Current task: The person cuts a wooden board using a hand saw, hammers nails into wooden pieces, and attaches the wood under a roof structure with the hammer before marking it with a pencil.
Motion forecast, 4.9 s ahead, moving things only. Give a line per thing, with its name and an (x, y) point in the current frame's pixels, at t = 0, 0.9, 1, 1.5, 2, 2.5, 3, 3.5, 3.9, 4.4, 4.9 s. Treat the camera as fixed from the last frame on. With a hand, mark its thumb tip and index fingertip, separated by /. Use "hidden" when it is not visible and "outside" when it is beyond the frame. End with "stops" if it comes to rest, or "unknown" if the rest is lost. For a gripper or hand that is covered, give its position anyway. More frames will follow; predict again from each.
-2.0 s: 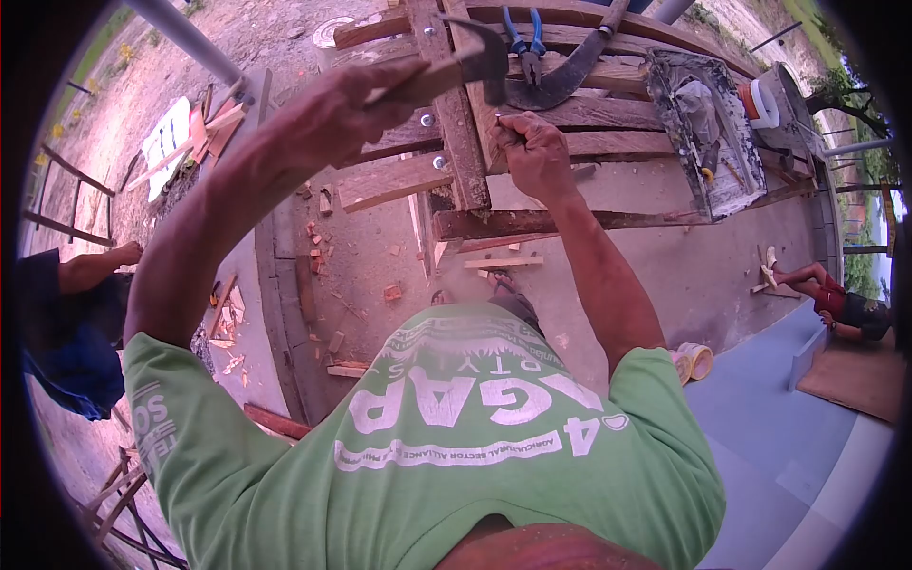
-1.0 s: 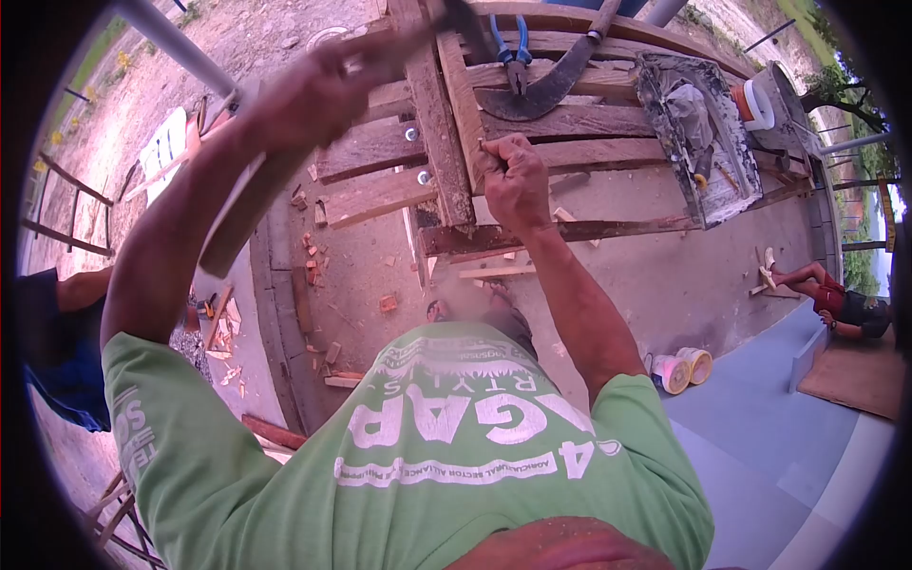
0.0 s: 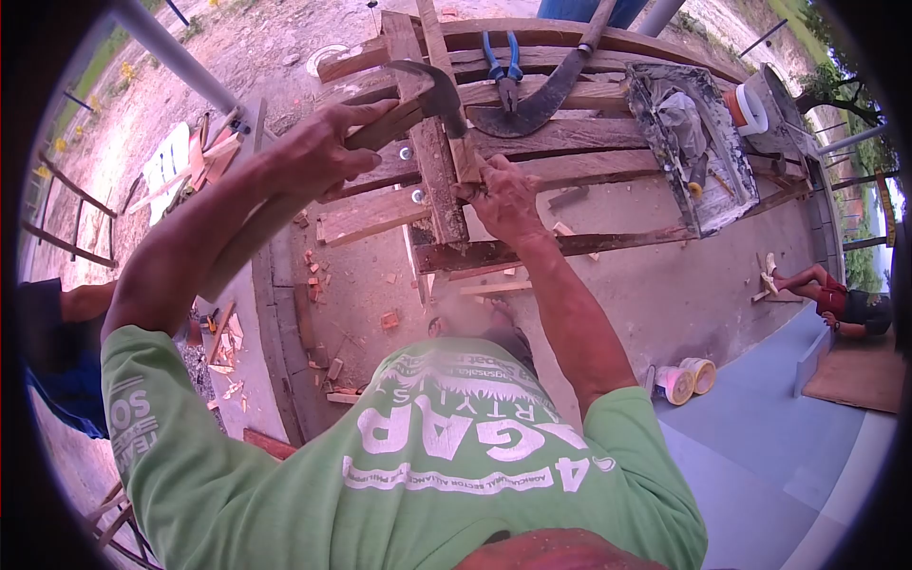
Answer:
claw hammer with wooden handle: (349, 150) (339, 135) (301, 84) (299, 83) (331, 325) (360, 420) (321, 416) (250, 335) (119, 259) (95, 201) hidden
narrow wooden plank: (442, 68) (443, 69) (446, 78) (447, 85) (443, 88) (412, 45) (234, 44) (218, 51) (211, 72) (140, 75) hidden
left hand: (374, 153)/(389, 104) (361, 146)/(374, 99) (342, 84)/(346, 47) (347, 56)/(335, 17) (357, 321)/(341, 307) (374, 425)/(363, 419) (332, 423)/(326, 412) (256, 340)/(258, 335) (120, 247)/(122, 244) (92, 182)/(96, 186) unknown
right hand: (451, 191)/(470, 160) (460, 190)/(471, 161) (461, 189)/(471, 160) (458, 189)/(472, 157) (416, 76)/(446, 61) (395, 41)/(397, 45) (235, 64)/(241, 30) (235, 53)/(218, 41) (236, 77)/(233, 62) (151, 81)/(149, 67) unknown

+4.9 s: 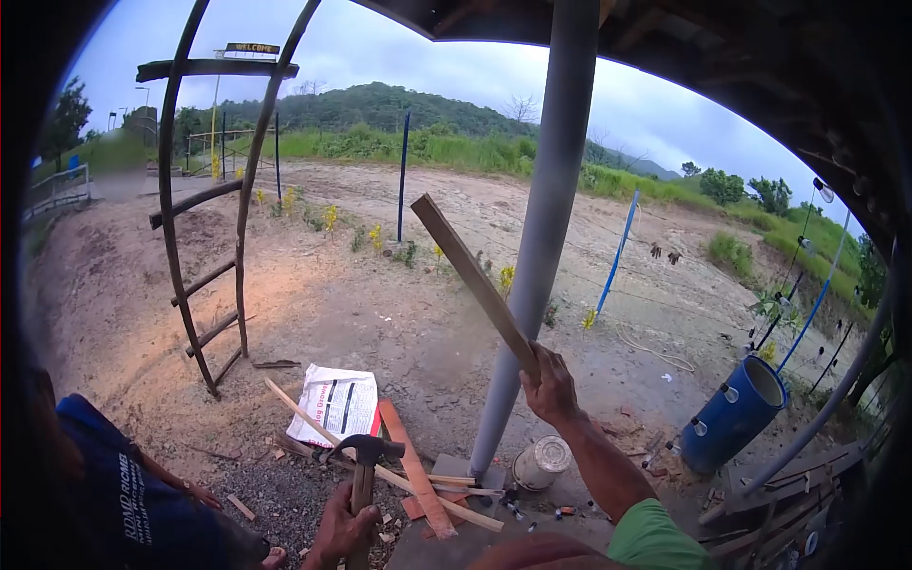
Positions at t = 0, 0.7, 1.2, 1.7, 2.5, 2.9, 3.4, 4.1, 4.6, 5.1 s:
claw hammer with wooden handle: (362, 506) (537, 174) (495, 68) outside (377, 86) (388, 89) (397, 83) outside outside (394, 46)
narrow wooden plank: (506, 325) (554, 125) (534, 31) outside outside outside outside outside outside outside
left hand: (378, 506)/(367, 483) (545, 110)/(543, 138) outside/(500, 20) outside (400, 63)/(398, 45) (398, 84)/(398, 61) (404, 85)/(401, 59) outside outside (402, 6)/(404, 23)
right hand: (526, 375)/(534, 342) (599, 162)/(589, 127) (599, 86)/(597, 54) outside outside outside outside outside outside outside

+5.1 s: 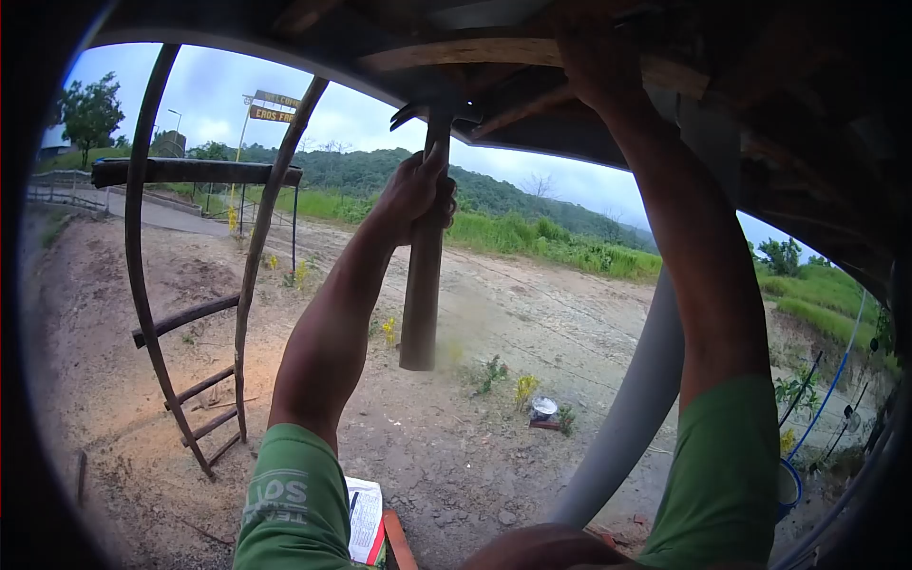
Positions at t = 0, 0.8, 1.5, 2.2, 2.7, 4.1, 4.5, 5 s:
claw hammer with wooden handle: (429, 221) (437, 157) (320, 52) (268, 95) (317, 344) (621, 104) (620, 103) (601, 134)
narrow wooden plank: (534, 51) (525, 37) (518, 46) (488, 57) (540, 50) (546, 43) stops
left hand: (445, 142)/(445, 171) (433, 95)/(444, 104) (370, 53)/(377, 17) (283, 109)/(276, 91) (340, 323)/(333, 336) (674, 146)/(707, 132) (684, 143)/(719, 129) (655, 155)/(663, 124)
right hand: (570, 50)/(564, 26) (569, 52)/(565, 9) (531, 31)/(538, 24) (527, 33)/(532, 30) (580, 40)/(583, 18) (723, 146)/(735, 118) (732, 129)/(725, 105) (705, 123)/(739, 99)

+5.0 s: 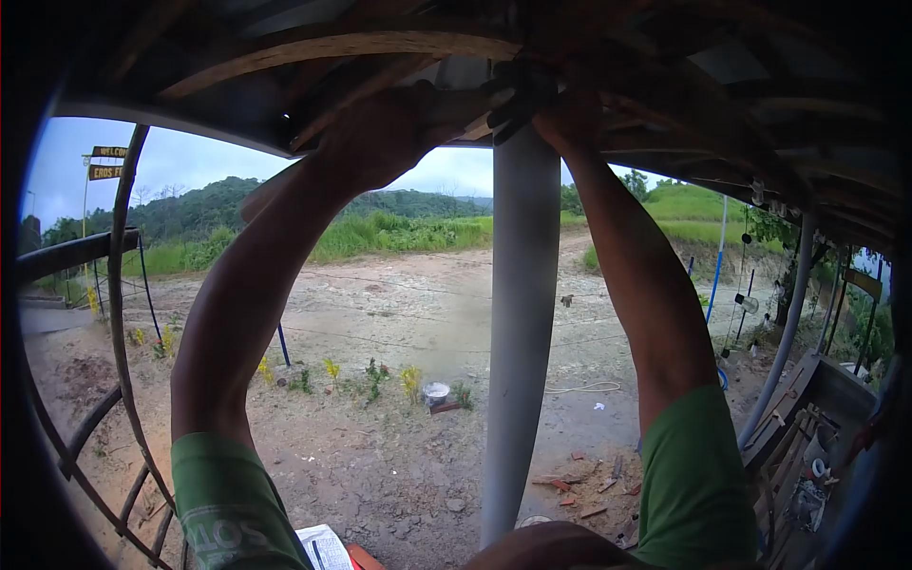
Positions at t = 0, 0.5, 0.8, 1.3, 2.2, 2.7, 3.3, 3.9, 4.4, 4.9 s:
claw hammer with wooden handle: (399, 121) (392, 100) (399, 83) (410, 101) (400, 151) (432, 161) (389, 147) (443, 134) (446, 138) (428, 129)
left hand: (457, 128)/(463, 96) (449, 102)/(450, 78) (456, 97)/(457, 76) (458, 95)/(438, 59) (427, 124)/(416, 137) (459, 119)/(443, 124) (410, 125)/(404, 131) (463, 117)/(445, 120) (462, 119)/(445, 124) (451, 114)/(433, 110)
right hand: (514, 85)/(552, 56) (497, 116)/(563, 56) (494, 127)/(550, 55) (512, 90)/(561, 52) (509, 56)/(555, 57) stops

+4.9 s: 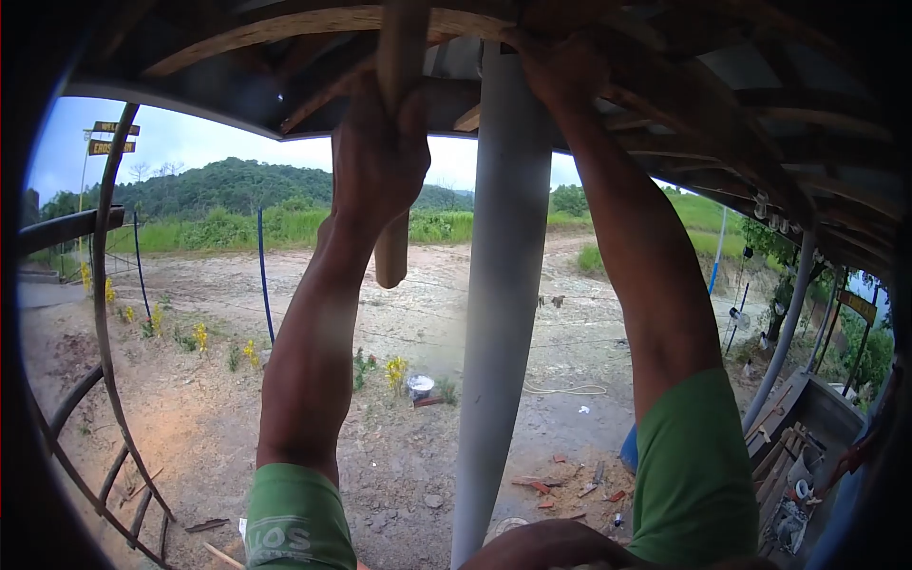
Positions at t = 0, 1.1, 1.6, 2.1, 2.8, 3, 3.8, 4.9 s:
claw hammer with wooden handle: (398, 107) (424, 147) outside outside (240, 516) (212, 369) (187, 168) hidden
left hand: (423, 90)/(406, 87) (455, 135)/(426, 128) unknown
right hand: (499, 35)/(557, 45) (518, 38)/(576, 26) unknown

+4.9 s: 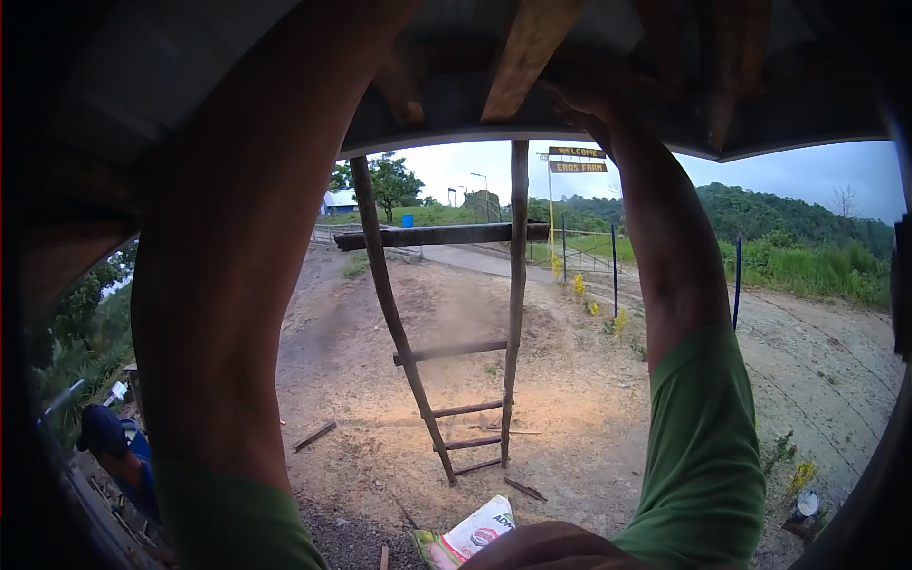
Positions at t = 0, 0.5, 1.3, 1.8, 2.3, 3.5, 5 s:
claw hammer with wooden handle: hidden hidden (615, 270) (475, 498) (451, 569) hidden hidden

